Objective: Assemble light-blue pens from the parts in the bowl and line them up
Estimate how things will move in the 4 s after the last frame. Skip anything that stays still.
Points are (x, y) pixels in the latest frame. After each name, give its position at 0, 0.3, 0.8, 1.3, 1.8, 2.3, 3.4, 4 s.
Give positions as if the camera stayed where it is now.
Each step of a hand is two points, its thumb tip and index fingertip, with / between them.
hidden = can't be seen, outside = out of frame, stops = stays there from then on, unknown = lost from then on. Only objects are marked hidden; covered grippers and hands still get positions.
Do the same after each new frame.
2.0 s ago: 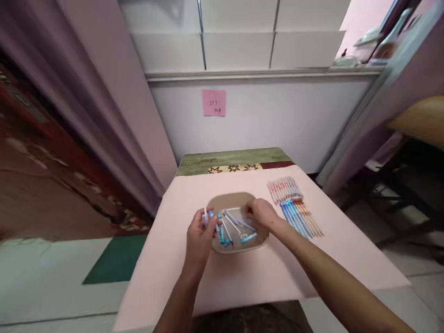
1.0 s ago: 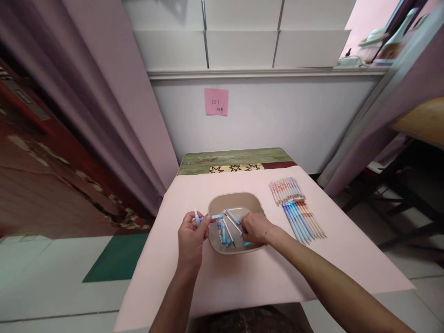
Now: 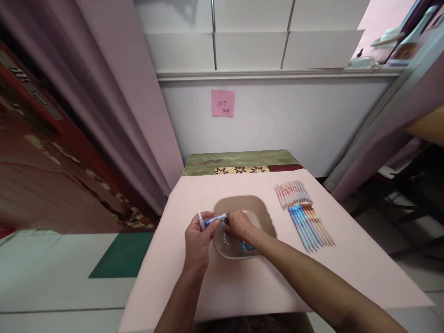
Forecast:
light-blue pen body: (202, 223) (203, 223) (209, 225) (219, 227) (227, 232) (222, 231) (220, 230) (230, 230)
light-blue upper pen barrel: (216, 218) (218, 219) (224, 221) (234, 223) (237, 223) (233, 223) (232, 224) (239, 223)
left hand: (220, 220)/(213, 216) (221, 221)/(214, 217) (228, 223)/(220, 219) (238, 225)/(232, 221) (242, 229)/(241, 226) (238, 229)/(233, 230) (237, 230)/(232, 228) (246, 229)/(240, 229)
right hand: (226, 228)/(228, 226) (230, 229)/(229, 227) (243, 207)/(243, 206) (247, 218)/(249, 220) (239, 217)/(242, 217) (246, 210)/(244, 208) (245, 214)/(242, 212) (243, 215)/(242, 214)

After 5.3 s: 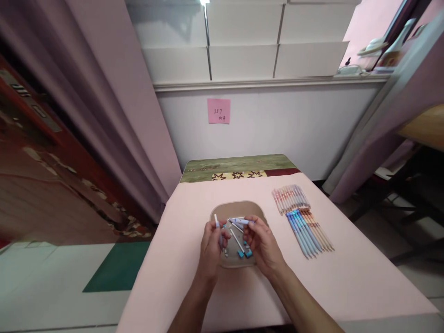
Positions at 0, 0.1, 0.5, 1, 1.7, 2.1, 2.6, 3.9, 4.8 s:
light-blue pen body: (219, 233) (221, 229) (227, 232) (233, 239) (240, 247) (243, 245) (246, 246) (195, 233) (238, 238)
light-blue upper pen barrel: (244, 222) (245, 219) (248, 221) (253, 223) (244, 215) (247, 216) (252, 218) (188, 214) (240, 219)
blue pen clicker cap: hidden hidden hidden hidden hidden hidden hidden (233, 222) (247, 202)
left hand: (220, 224)/(226, 223) (224, 227)/(226, 226) (231, 237)/(231, 229) (237, 242)/(242, 235) (245, 238)/(244, 241) (247, 237)/(248, 238) (250, 239)/(251, 240) (199, 225)/(198, 225) (242, 244)/(240, 242)
right hand: (249, 222)/(248, 221) (253, 219)/(252, 219) (256, 219)/(254, 221) (253, 224)/(250, 222) (243, 221)/(239, 224) (246, 230)/(238, 227) (243, 235)/(240, 227) (239, 221)/(237, 224) (251, 203)/(247, 198)

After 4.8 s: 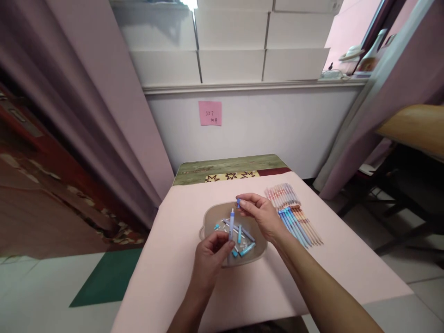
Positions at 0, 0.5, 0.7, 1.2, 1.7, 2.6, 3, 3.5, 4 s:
beige plastic bowl: (234, 233) (234, 233) (234, 233) (234, 233) (234, 233) (232, 233) (234, 230) (231, 209) (230, 209)
light-blue pen body: (230, 238) (239, 239) (239, 240) (236, 236) (245, 228) (285, 225) stops
light-blue upper pen barrel: (232, 219) (243, 221) (243, 222) (235, 223) (242, 217) (282, 215) (279, 213) hidden hidden
blue pen clicker cap: (239, 202) (244, 206) (244, 206) (234, 210) (236, 206) (280, 210) (276, 208) hidden hidden
left hand: (235, 243)/(232, 241) (245, 246)/(242, 246) (245, 247)/(242, 246) (243, 244)/(240, 242) (256, 235)/(250, 233) (211, 238)/(201, 233) (212, 238)/(207, 234) (203, 213)/(201, 212) (203, 206)/(200, 202)
right hand: (242, 203)/(239, 198) (248, 205)/(243, 201) (247, 207)/(244, 202) (253, 210)/(248, 202) (255, 240)/(254, 243) (291, 236)/(292, 239) (264, 226)/(261, 237) (255, 195)/(253, 196) (233, 206)/(233, 206)

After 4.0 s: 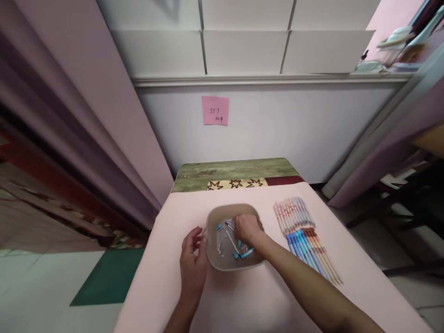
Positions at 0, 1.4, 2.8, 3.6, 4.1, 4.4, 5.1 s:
light-blue lower pen barrel: hidden (223, 230) (219, 234) (200, 239) (201, 239) (207, 243) (214, 245)
white pen refill: hidden (240, 217) (220, 224) (192, 232) (195, 233) (199, 232) (210, 234)
left hand: (205, 238)/(201, 229) (225, 237)/(226, 231) (225, 244)/(225, 236) (198, 241)/(198, 230) (201, 238)/(206, 235) (204, 237)/(209, 230) (215, 246)/(218, 235)
right hand: (239, 228)/(239, 227) (243, 220)/(240, 213) (235, 228)/(232, 218) (227, 226)/(225, 225) (240, 222)/(237, 223) (240, 230)/(237, 231) (220, 249)/(221, 253)

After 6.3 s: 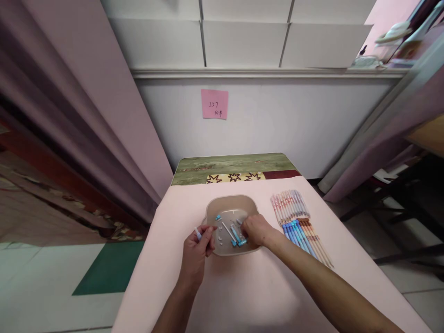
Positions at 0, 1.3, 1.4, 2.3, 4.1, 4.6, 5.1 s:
light-blue lower pen barrel: (199, 236) (197, 243) (196, 243) (209, 241) (189, 240) (193, 239) (202, 241)
white pen refill: (196, 230) (197, 238) (196, 238) (209, 234) (188, 233) (192, 233) (202, 235)
pale blue upper pen barrel: hidden (213, 225) (211, 225) (225, 231) (205, 226) (209, 226) (219, 228)
left hand: (214, 228)/(216, 229) (216, 237)/(215, 233) (215, 236)/(213, 233) (227, 238)/(225, 232) (208, 233)/(205, 232) (211, 233)/(209, 232) (221, 236)/(218, 234)
right hand: (250, 238)/(246, 237) (245, 224)/(243, 225) (246, 226)/(244, 229) (238, 219)/(237, 217) (231, 215)/(231, 216) (238, 220)/(240, 213) (238, 219)/(237, 219)

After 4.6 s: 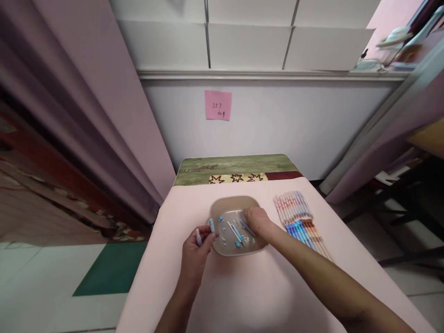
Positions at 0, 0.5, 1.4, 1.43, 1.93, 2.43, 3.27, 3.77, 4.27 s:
beige plastic bowl: (238, 226) (238, 226) (238, 228) (238, 229) (240, 232) (239, 229) (242, 240) (244, 246) (244, 246)
light-blue lower pen barrel: (199, 239) (208, 241) (221, 255) (222, 256) (214, 255) (224, 264) (210, 286) (209, 273) (236, 276)
white pen refill: (198, 232) (207, 234) (222, 248) (222, 249) (213, 247) (227, 260) (210, 279) (208, 265) (237, 266)
pale blue upper pen barrel: (212, 226) (223, 229) (238, 247) (239, 248) (228, 241) (227, 253) (220, 265) (221, 253) (252, 262)
left hand: (217, 233)/(214, 232) (227, 236)/(224, 234) (240, 253)/(238, 248) (241, 254)/(238, 250) (233, 249)/(229, 247) (229, 260)/(230, 253) (224, 277)/(221, 274) (225, 264)/(223, 259) (254, 270)/(254, 268)
right hand: (242, 220)/(243, 213) (242, 220)/(241, 220) (250, 239)/(248, 232) (253, 238)/(250, 232) (256, 227)/(251, 225) (256, 239)/(253, 240) unknown

